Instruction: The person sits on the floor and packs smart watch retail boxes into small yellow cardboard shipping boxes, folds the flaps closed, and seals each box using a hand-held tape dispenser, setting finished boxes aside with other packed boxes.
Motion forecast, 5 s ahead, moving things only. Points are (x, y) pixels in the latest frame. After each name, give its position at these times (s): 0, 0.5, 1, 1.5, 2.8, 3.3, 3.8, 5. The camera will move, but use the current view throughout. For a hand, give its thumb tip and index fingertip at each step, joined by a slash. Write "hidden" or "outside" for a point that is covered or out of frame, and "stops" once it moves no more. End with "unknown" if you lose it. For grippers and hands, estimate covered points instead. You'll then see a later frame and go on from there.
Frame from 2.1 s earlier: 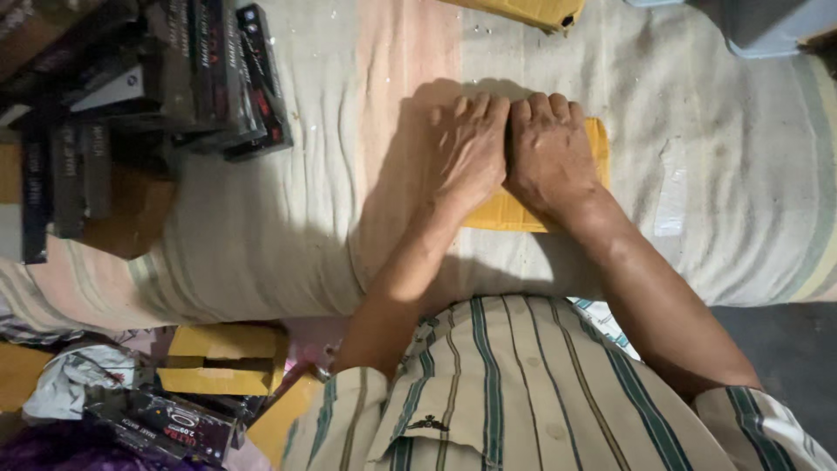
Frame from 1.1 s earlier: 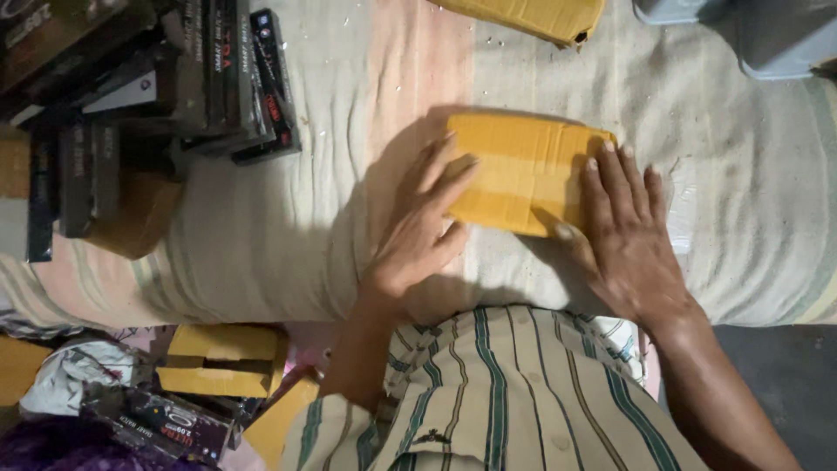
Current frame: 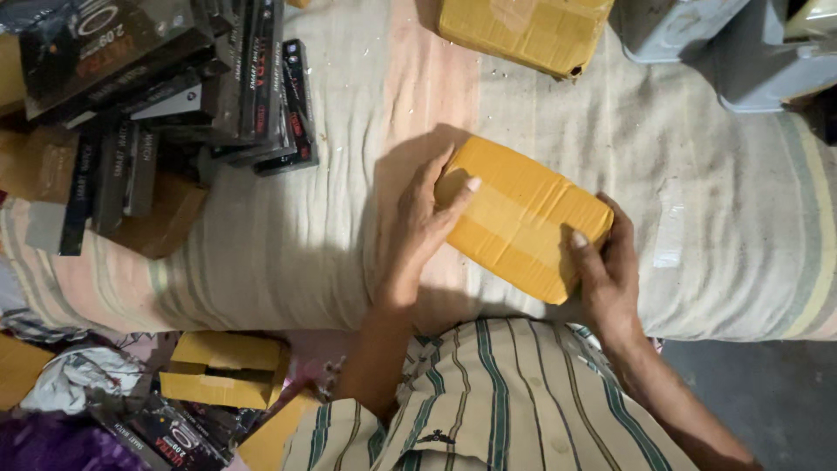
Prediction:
yellow cardboard shipping box: (523, 218) (515, 180) (529, 187) (527, 213) (514, 197) (521, 195) stops
left hand: (471, 181)/(449, 145) (451, 166)/(447, 144) (514, 131)/(497, 119) (513, 184)/(462, 109) (547, 173)/(546, 131) (483, 161)/(476, 126) (504, 163)/(474, 127) (498, 259)/(500, 169)
right hand: (575, 234)/(601, 196) (578, 240)/(583, 190) (474, 182)/(494, 120) (527, 208)/(562, 169) (551, 195)/(595, 148) (528, 191)/(554, 136) (540, 165)/(560, 124) (505, 248)/(513, 178)

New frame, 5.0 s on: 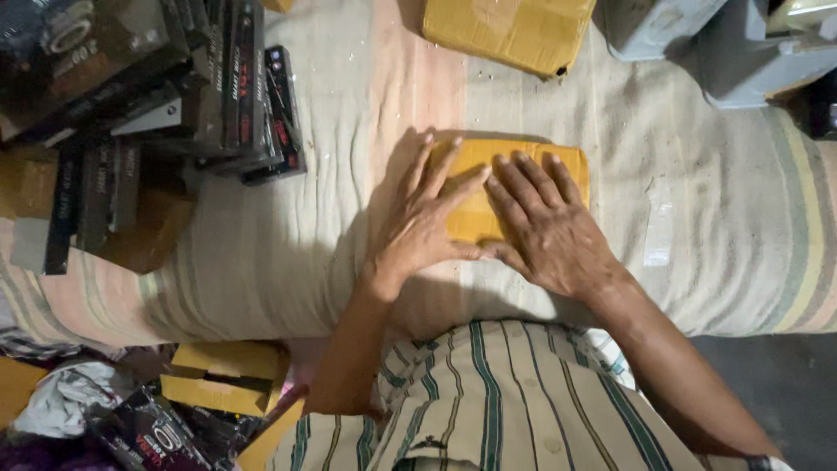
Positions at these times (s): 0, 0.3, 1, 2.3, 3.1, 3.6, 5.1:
yellow cardboard shipping box: (507, 192) (509, 193) (505, 185) (315, 392) hidden hidden hidden
yellow cardboard shipping box: (507, 29) (507, 29) (507, 29) (507, 29) (523, 30) (519, 165) (519, 164)
left hand: (485, 259)/(484, 170) (476, 256)/(477, 182) (489, 246)/(475, 155) (534, 184)/(526, 118) (467, 45)/(434, 6) (524, 151)/(472, 91) (471, 163)/(479, 109)
right hand: (491, 248)/(497, 179) (510, 252)/(519, 181) (504, 241)/(521, 160) (349, 351)/(321, 320) (560, 58)/(580, 29) (523, 320)/(522, 330) (610, 162)/(608, 112)

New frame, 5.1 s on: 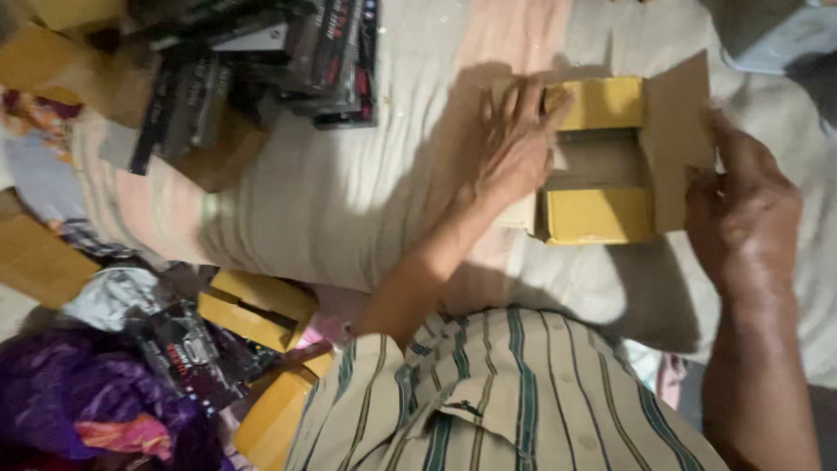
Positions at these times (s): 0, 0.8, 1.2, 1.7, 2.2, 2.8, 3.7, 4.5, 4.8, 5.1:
yellow cardboard shipping box: (599, 160) (645, 148) (639, 143) (638, 150) (648, 175) (652, 173) (635, 190) (616, 178) (610, 176) (609, 184)
black smart watch retail box: hidden hidden hidden (339, 26) (653, 120) (654, 179) (654, 190) (615, 181) (616, 175) (617, 161)
left hand: (542, 152)/(564, 97) (544, 64)/(513, 12) outside (372, 51)/outside (592, 160)/(578, 122) (598, 267)/(632, 182) (531, 208)/(537, 176) (563, 206)/(574, 113) (506, 136)/(524, 96) (545, 169)/(509, 113)
right hand: (701, 175)/(713, 122) (669, 216)/(697, 190) (648, 213)/(654, 190) (643, 208)/(663, 200) (626, 211)/(675, 197) (719, 242)/(742, 185) (751, 162)/(783, 95) (697, 194)/(729, 137) (680, 202)/(716, 142) (774, 183)/(735, 129)

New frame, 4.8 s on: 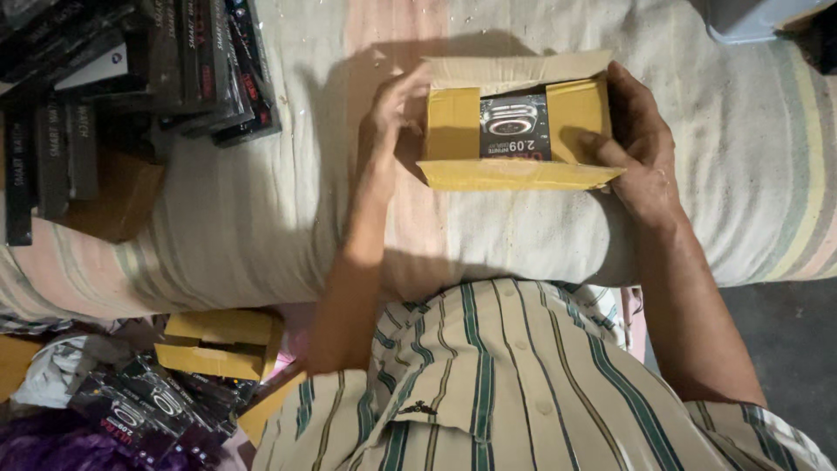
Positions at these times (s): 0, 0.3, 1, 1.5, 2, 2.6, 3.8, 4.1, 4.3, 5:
yellow cardboard shipping box: (518, 128) (521, 136) (531, 145) (536, 148) (523, 151) (518, 160) (518, 160) (518, 160) (518, 160) (526, 146)
black smart watch retail box: (515, 127) (515, 112) (533, 128) (546, 139) hidden hidden hidden hidden hidden hidden
strip of brown tape: hidden hidden hidden hidden hidden hidden outside outside (640, 24) (528, 132)
left hand: (405, 111)/(419, 63) (459, 135)/(406, 85) (473, 46)/(464, 52) (526, 100)/(520, 80) (543, 135)/(535, 112) (578, 80)/(580, 52) outside outside outside/(630, 5) (520, 124)/(514, 118)
right hand: (590, 138)/(611, 70) (666, 100)/(627, 54) (529, 223)/(565, 170) (614, 187)/(638, 146) (566, 223)/(561, 178) outside outside outside (642, 15)/(665, 7) (549, 130)/(568, 100)

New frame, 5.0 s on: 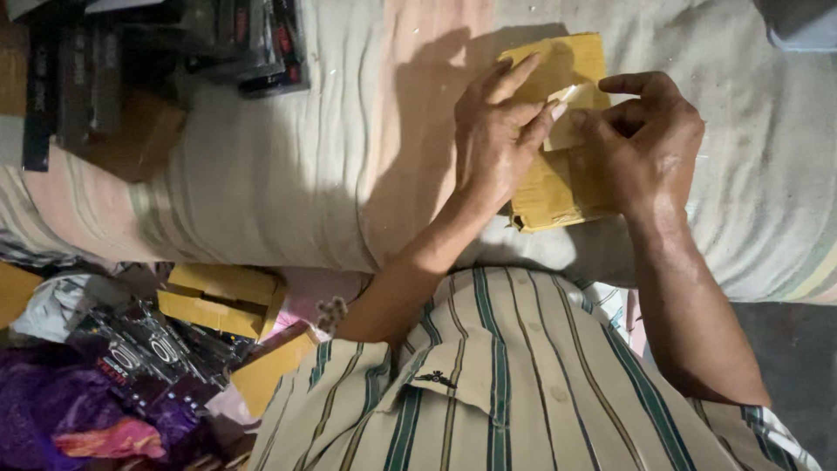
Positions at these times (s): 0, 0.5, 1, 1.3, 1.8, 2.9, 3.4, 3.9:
strip of brown tape: (565, 118) (559, 126) hidden hidden hidden (543, 117) hidden hidden
left hand: (558, 109)/(553, 102) (554, 118)/(542, 97) (479, 114)/(472, 79) (478, 126)/(479, 91) (467, 128)/(483, 94) (497, 156)/(456, 121) (546, 101)/(526, 72) (522, 108)/(494, 65)
right hand: (587, 118)/(611, 90) (574, 123)/(627, 77) (504, 189)/(557, 99) (495, 148)/(547, 61) (501, 178)/(542, 101) (582, 89)/(600, 29) (563, 106)/(602, 67) (554, 104)/(603, 70)

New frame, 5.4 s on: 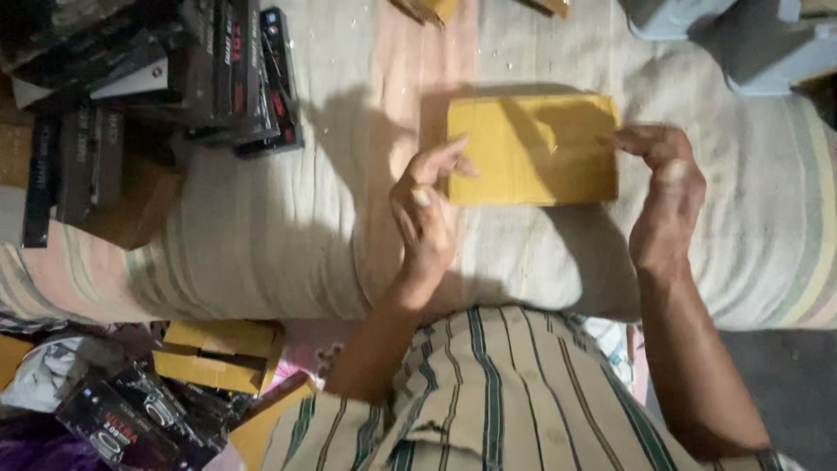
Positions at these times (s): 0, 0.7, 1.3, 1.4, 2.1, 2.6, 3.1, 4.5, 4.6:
left hand: (434, 179)/(460, 137) (480, 138)/(461, 98) (496, 117)/(479, 88) (488, 100)/(465, 88) (512, 220)/(500, 119) (464, 221)/(468, 143) (462, 203)/(468, 150) (485, 120)/(470, 93) (496, 132)/(465, 89)
right hand: (670, 153)/(620, 137) (522, 145)/(562, 88) (505, 124)/(535, 76) (516, 104)/(544, 78) (503, 198)/(531, 110) (540, 211)/(563, 126) (559, 198)/(580, 136) (539, 132)/(568, 88) (531, 138)/(570, 89)

